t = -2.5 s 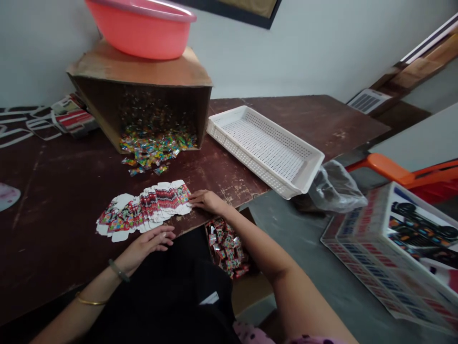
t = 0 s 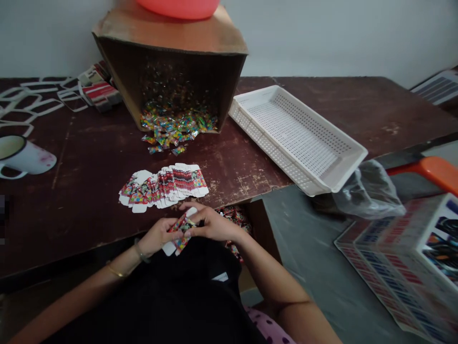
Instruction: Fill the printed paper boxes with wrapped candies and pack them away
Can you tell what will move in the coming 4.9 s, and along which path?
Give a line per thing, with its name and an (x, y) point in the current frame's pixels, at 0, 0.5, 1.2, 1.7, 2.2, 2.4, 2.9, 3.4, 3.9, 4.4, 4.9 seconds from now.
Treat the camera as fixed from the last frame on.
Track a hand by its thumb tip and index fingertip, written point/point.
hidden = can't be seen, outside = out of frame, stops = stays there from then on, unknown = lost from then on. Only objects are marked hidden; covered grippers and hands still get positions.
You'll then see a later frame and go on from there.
printed paper candy box: (181, 232) (179, 245) (177, 271) (176, 268) (147, 245) (143, 214) (158, 219) (162, 219) (168, 225) hidden hidden
printed paper candy box: hidden hidden hidden hidden hidden hidden hidden hidden hidden (195, 179) (174, 213)
colorful wrapped candy: hidden hidden hidden hidden (176, 142) (166, 158) hidden hidden hidden hidden hidden
left hand: (185, 233)/(183, 234) (179, 238)/(175, 220) (175, 260)/(186, 248) (177, 269)/(188, 246) (146, 252)/(153, 245) (145, 212)/(151, 207) (154, 207)/(168, 211) (165, 211)/(171, 210) (172, 215)/(182, 213) (178, 208)/(184, 206) (184, 213)/(186, 207)
right hand: (185, 235)/(182, 230) (193, 233)/(193, 227) (175, 263)/(170, 257) (181, 278)/(171, 266) (176, 147)/(170, 142) (166, 160)/(160, 151) (161, 206)/(156, 203) (161, 215)/(156, 211) (176, 216)/(169, 207) (202, 189)/(197, 185) (179, 219)/(177, 207)

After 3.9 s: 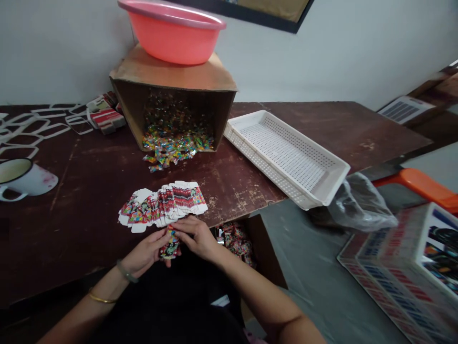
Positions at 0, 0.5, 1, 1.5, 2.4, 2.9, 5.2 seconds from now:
printed paper candy box: hidden (195, 196) (176, 231) (176, 244) (183, 253) (177, 296) (149, 236)
left hand: (175, 234)/(183, 231) (180, 226)/(185, 224) (186, 231)/(187, 224) (187, 240)/(189, 231) (179, 251)/(178, 230) (174, 285)/(175, 289) (159, 230)/(162, 221)
right hand: (179, 234)/(171, 225) (202, 206)/(197, 202) (181, 238)/(179, 225) (181, 234)/(178, 226) (189, 241)/(189, 227) (182, 287)/(176, 279) (196, 161)/(194, 159)

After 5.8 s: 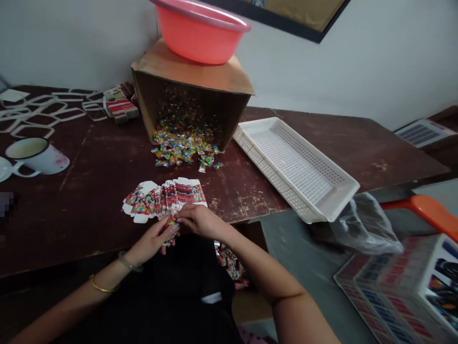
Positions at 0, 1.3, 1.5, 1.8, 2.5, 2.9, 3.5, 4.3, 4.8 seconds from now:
printed paper candy box: hidden hidden hidden hidden (184, 221) (190, 202) (194, 229) (168, 294) (160, 292)
printed paper candy box: hidden hidden hidden hidden hidden (202, 205) (193, 195) stops
left hand: (175, 224)/(181, 221) (183, 235)/(189, 228) (186, 232)/(191, 226) (191, 229)/(196, 221) (190, 219)/(193, 214) (197, 206)/(194, 200) (200, 224)/(196, 229) (167, 280)/(169, 282) (162, 274)/(172, 263)
right hand: (180, 219)/(174, 219) (186, 220)/(181, 221) (186, 229)/(182, 220) (207, 225)/(203, 212) (189, 230)/(187, 219) (207, 202)/(211, 203) (203, 225)/(205, 225) (177, 277)/(172, 278) (167, 272)/(162, 272)

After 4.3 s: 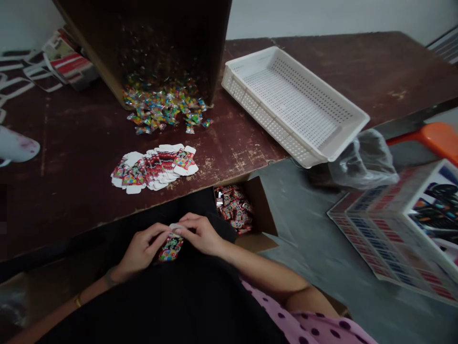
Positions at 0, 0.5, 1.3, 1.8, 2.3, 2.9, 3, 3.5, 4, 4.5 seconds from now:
printed paper candy box: (171, 246) (164, 246) (141, 245) (176, 188) (173, 196) (175, 201) (179, 205) hidden hidden hidden
printed paper candy box: (185, 160) (185, 160) (185, 160) (185, 160) (185, 160) (185, 160) (185, 160) (183, 162) (185, 161) (169, 206)
colorful wrapped candy: hidden (202, 125) (188, 110) (176, 171) hidden hidden hidden hidden hidden hidden
left hand: (169, 236)/(172, 237) (163, 232)/(172, 222) (143, 250)/(153, 234) (181, 190)/(182, 183) (170, 183)/(183, 193) (184, 200)/(190, 195) (188, 203)/(193, 199) (173, 183)/(178, 181) (167, 179)/(175, 180) (180, 207)/(179, 209)
right hand: (176, 232)/(173, 233) (165, 230)/(163, 230) (189, 132)/(186, 127) (188, 166)/(186, 166) (183, 186)/(179, 182) (183, 196)/(175, 189) (190, 202)/(180, 192) (184, 169)/(179, 160) (179, 172)/(179, 170) (168, 202)/(171, 198)

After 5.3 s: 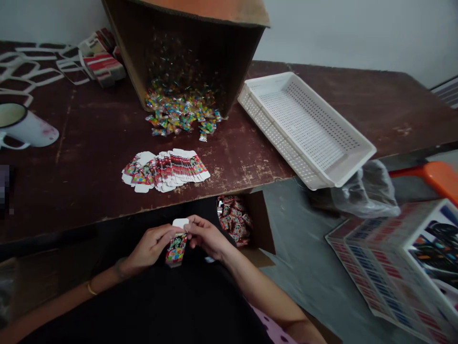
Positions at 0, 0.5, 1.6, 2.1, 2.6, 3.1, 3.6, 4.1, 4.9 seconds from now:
printed paper candy box: (177, 245) (174, 253) (154, 224) (184, 195) (183, 198) (179, 203) (178, 205) (182, 208) hidden
colorful wrapped candy: hidden hidden (201, 127) (221, 162) hidden hidden hidden hidden hidden
left hand: (176, 232)/(183, 231) (177, 240)/(187, 221) (151, 230)/(155, 221) (189, 195)/(191, 189) (193, 205)/(193, 194) (178, 189)/(188, 203) (182, 194)/(190, 196) (189, 204)/(197, 201) (186, 190)/(190, 189)
right hand: (187, 225)/(187, 224) (177, 241)/(172, 244) (198, 135)/(199, 123) (227, 163)/(222, 164) (193, 194)/(194, 195) (195, 195)/(193, 187) (187, 192)/(179, 191) (191, 201)/(184, 194) (217, 164)/(212, 158)

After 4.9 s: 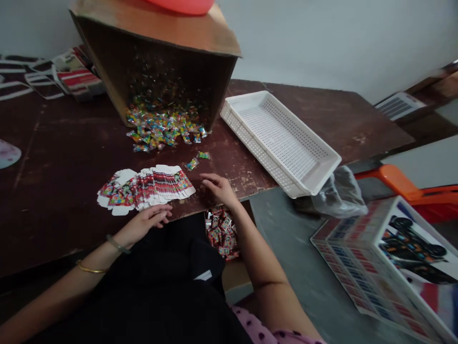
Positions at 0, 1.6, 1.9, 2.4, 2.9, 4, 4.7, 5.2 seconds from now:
printed paper candy box: hidden (232, 216) (214, 237) (201, 256) hidden hidden hidden hidden
printed paper candy box: hidden (183, 182) (183, 182) (183, 182) (183, 182) (164, 231) (150, 285) (145, 281)
left hand: (170, 212)/(174, 209) (192, 223)/(195, 224) (214, 238)/(217, 231) (204, 260)/(204, 251) (180, 225)/(182, 218) (173, 230)/(168, 236) (157, 268)/(164, 257) (149, 265)/(157, 269)
right hand: (201, 182)/(197, 176) (231, 218)/(234, 213) (219, 248)/(219, 228) (213, 252)/(213, 244) (202, 194)/(202, 189) (173, 225)/(170, 221) (160, 268)/(153, 266) (153, 260)/(143, 266)

